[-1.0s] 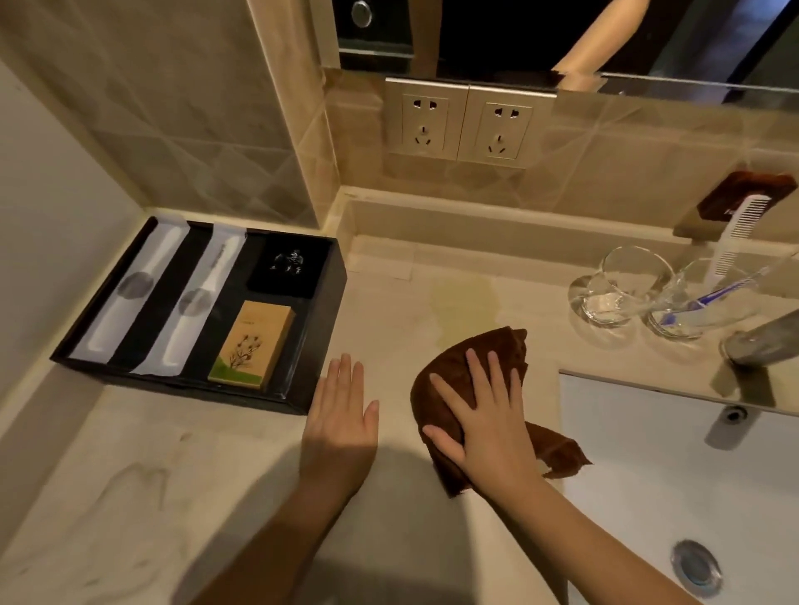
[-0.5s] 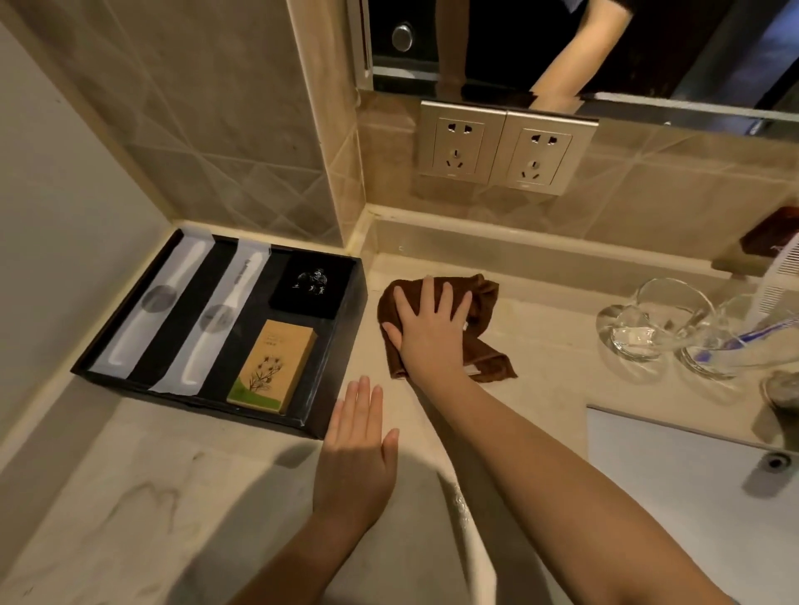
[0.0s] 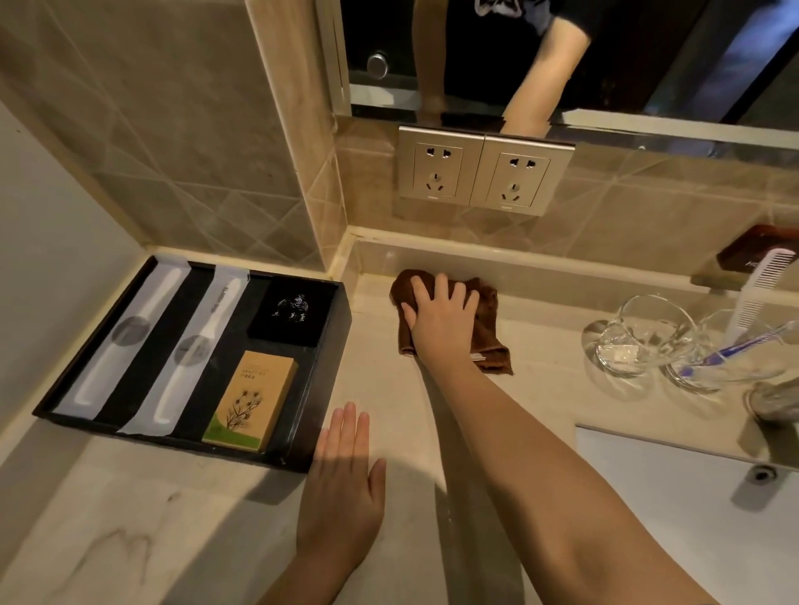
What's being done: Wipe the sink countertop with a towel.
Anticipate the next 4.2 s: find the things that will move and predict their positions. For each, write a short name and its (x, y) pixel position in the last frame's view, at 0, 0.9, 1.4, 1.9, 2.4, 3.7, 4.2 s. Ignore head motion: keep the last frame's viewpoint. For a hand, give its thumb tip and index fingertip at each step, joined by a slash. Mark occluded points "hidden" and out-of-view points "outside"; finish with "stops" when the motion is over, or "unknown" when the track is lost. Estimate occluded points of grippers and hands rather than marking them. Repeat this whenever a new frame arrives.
brown towel: (449, 321) (539, 362) (499, 346) (442, 328) (444, 322) (496, 430) outside
left hand: (386, 458)/(364, 417) (379, 461)/(362, 424) (390, 456)/(366, 425) (390, 457)/(367, 424) (388, 455)/(366, 425) (385, 460)/(361, 406) outside/(339, 570)
right hand: (407, 306)/(422, 282) (535, 332)/(567, 328) (476, 306)/(504, 295) (409, 302)/(429, 282) (406, 301)/(415, 280) (447, 414)/(453, 377) outside

